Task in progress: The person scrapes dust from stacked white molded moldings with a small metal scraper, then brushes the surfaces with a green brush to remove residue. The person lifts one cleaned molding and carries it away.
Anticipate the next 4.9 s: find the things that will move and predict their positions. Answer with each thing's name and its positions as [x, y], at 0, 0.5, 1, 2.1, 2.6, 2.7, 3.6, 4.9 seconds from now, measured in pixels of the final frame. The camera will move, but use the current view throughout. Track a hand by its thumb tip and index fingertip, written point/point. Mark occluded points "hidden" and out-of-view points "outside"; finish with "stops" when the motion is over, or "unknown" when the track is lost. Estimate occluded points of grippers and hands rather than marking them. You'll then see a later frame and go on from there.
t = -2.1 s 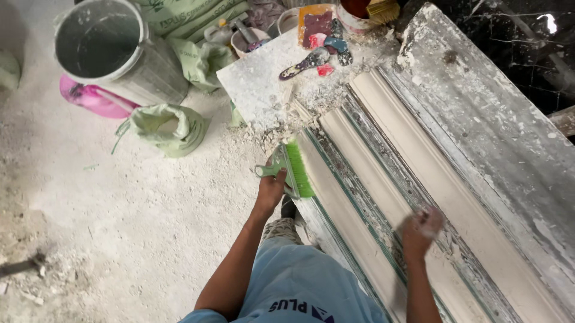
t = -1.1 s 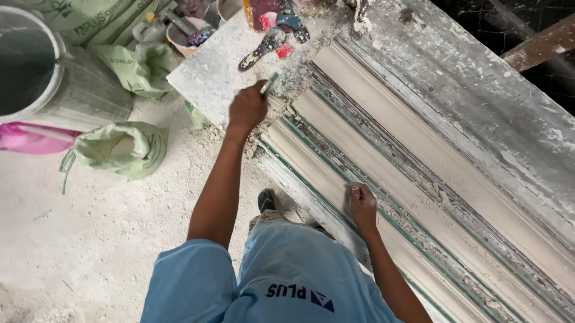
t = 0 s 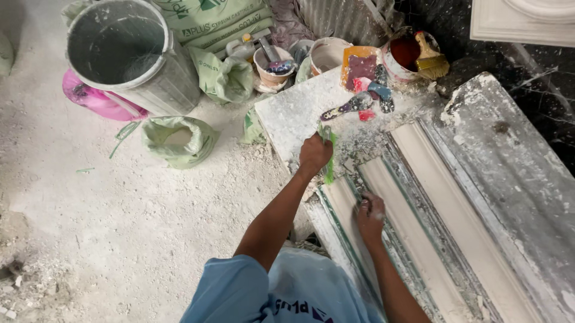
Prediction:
green hand brush: [329, 154] [322, 156] [305, 161] [328, 177] [330, 180] [326, 174] [295, 127] [295, 128]
left hand: [329, 140]/[322, 141] [320, 142]/[319, 149] [300, 150]/[296, 155] [320, 167]/[319, 167] [326, 166]/[321, 167] [323, 165]/[316, 169] [295, 119]/[287, 121] [291, 124]/[293, 118]
right hand: [366, 201]/[365, 194] [356, 194]/[357, 186] [338, 176]/[338, 165] [354, 182]/[356, 173] [354, 184]/[356, 174] [355, 184]/[357, 174] [353, 189]/[356, 176] [359, 213]/[365, 199]

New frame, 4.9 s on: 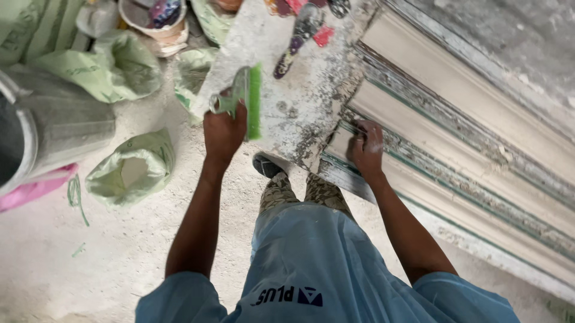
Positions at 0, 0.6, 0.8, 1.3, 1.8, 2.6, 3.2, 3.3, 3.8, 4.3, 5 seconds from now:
green hand brush: [247, 100] [348, 136] [405, 167] [457, 197] [326, 144] [466, 197] [442, 177] [493, 209] [432, 127] [424, 85] [420, 80]
left hand: [240, 101]/[236, 90] [372, 143]/[374, 118] [407, 168]/[402, 156] [464, 184]/[454, 182] [339, 154]/[323, 135] [481, 191]/[468, 161] [452, 177]/[441, 157] [494, 210]/[489, 182] [445, 126]/[428, 106] [434, 93]/[414, 73] [419, 90]/[409, 62]
right hand: [361, 138]/[360, 122] [417, 193]/[422, 182] [436, 202]/[440, 191] [478, 224]/[483, 214] [466, 244]/[453, 243] [480, 265]/[463, 262] [515, 240]/[518, 234] [519, 226]/[525, 218] [515, 215]/[519, 207] [533, 211]/[539, 200] [553, 187]/[558, 179]

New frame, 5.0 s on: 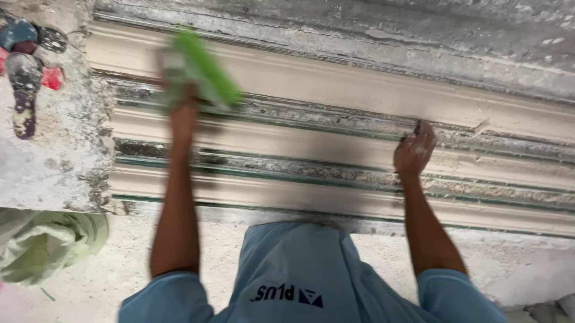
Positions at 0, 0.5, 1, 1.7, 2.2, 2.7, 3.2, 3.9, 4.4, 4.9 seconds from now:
green hand brush: [199, 74] [384, 123] [303, 63] [378, 73] [270, 51] [446, 75] [508, 121] [486, 144] [357, 143] [321, 131]
left hand: [201, 85]/[174, 60] [363, 129]/[364, 98] [307, 65]/[296, 33] [376, 58]/[354, 40] [289, 38]/[265, 38] [437, 68]/[425, 57] [498, 115]/[488, 88] [477, 139]/[469, 110] [362, 132]/[338, 109] [318, 146]/[316, 129]
right hand: [415, 127]/[422, 115] [415, 135]/[424, 122] [414, 136]/[420, 122] [404, 137]/[414, 121] [498, 138]/[489, 140] [491, 142]/[510, 125] [502, 139]/[513, 124] [504, 131]/[512, 117] [501, 168]/[498, 161] [475, 162]/[468, 164]

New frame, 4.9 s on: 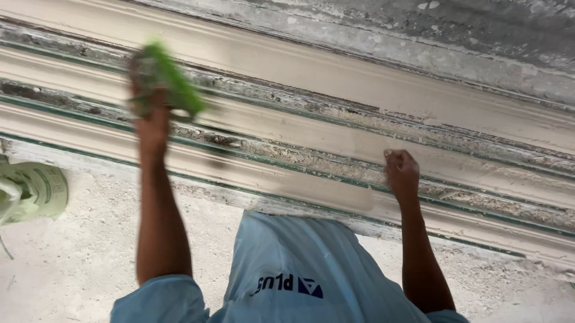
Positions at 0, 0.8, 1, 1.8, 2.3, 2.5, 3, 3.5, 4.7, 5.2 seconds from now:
green hand brush: [167, 81] [107, 96] [186, 141] [289, 176] [33, 148] [192, 184] [127, 165] [369, 257] [270, 237] [376, 198]
left hand: [168, 98]/[154, 75] [107, 105]/[85, 81] [183, 127]/[171, 108] [273, 153]/[267, 132] [39, 148]/[3, 136] [195, 185]/[184, 168] [130, 178]/[110, 158] [358, 248]/[358, 222] [259, 230]/[238, 216] [378, 183]/[369, 166]
right hand: [389, 152]/[386, 155] [376, 196]/[384, 188] [352, 197]/[362, 190] [331, 181]/[321, 178] [348, 216]/[337, 220] [331, 215]/[321, 222] [344, 227]/[342, 222] [400, 226]/[387, 217] [372, 214]/[362, 212] [413, 203]/[410, 196]

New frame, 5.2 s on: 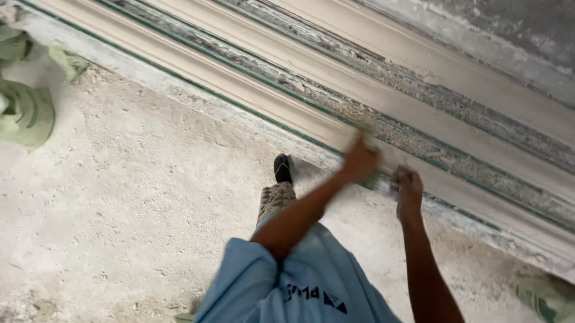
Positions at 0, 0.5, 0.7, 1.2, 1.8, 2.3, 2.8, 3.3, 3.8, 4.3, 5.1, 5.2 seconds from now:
green hand brush: [368, 153] [215, 46] [360, 129] [228, 57] [263, 33] [392, 120] [394, 103] [283, 9] [478, 139] [431, 128] [508, 123] [484, 102]
left hand: [373, 134]/[367, 122] [239, 53]/[216, 30] [365, 131]/[350, 103] [241, 59]/[225, 42] [257, 37]/[243, 14] [380, 117]/[385, 92] [403, 93]/[399, 80] outside [467, 129]/[466, 106] [428, 126]/[413, 102] [494, 118]/[496, 95] [473, 95]/[472, 72]
right hand: [401, 173]/[399, 167] [414, 163]/[409, 161] [409, 147]/[408, 141] [420, 153]/[429, 141] [417, 153]/[425, 145] [417, 156]/[427, 148] [415, 152]/[430, 144] [488, 184]/[482, 181] [509, 133]/[522, 122] [504, 140]/[511, 130] [507, 142]/[519, 131] [504, 143]/[518, 132]

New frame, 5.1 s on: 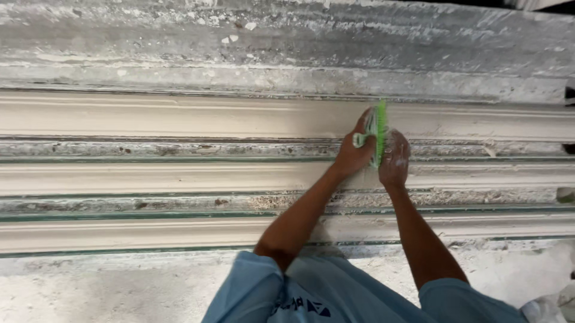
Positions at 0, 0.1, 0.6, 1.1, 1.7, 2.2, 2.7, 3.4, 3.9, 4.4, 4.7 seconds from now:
green hand brush: [376, 134] [347, 124] [329, 106] [155, 87] [289, 100] [303, 157] [153, 201] [168, 222] [206, 222] [339, 250] [281, 245]
left hand: [363, 134]/[356, 109] [334, 122]/[326, 97] [324, 86]/[312, 71] [166, 78]/[135, 61] [277, 101]/[264, 72] [296, 155]/[278, 136] [159, 192]/[132, 174] [176, 214]/[147, 199] [194, 231]/[179, 204] [335, 256]/[324, 232] [271, 251]/[259, 226]
right hand: [387, 146]/[393, 130] [386, 146]/[394, 131] [383, 149]/[393, 132] [379, 149]/[389, 135] [380, 150]/[388, 135] [377, 145]/[384, 130] [391, 177]/[385, 177] [393, 231]/[405, 218] [383, 235]/[386, 227] [364, 230]/[347, 229] [372, 239]/[367, 234]

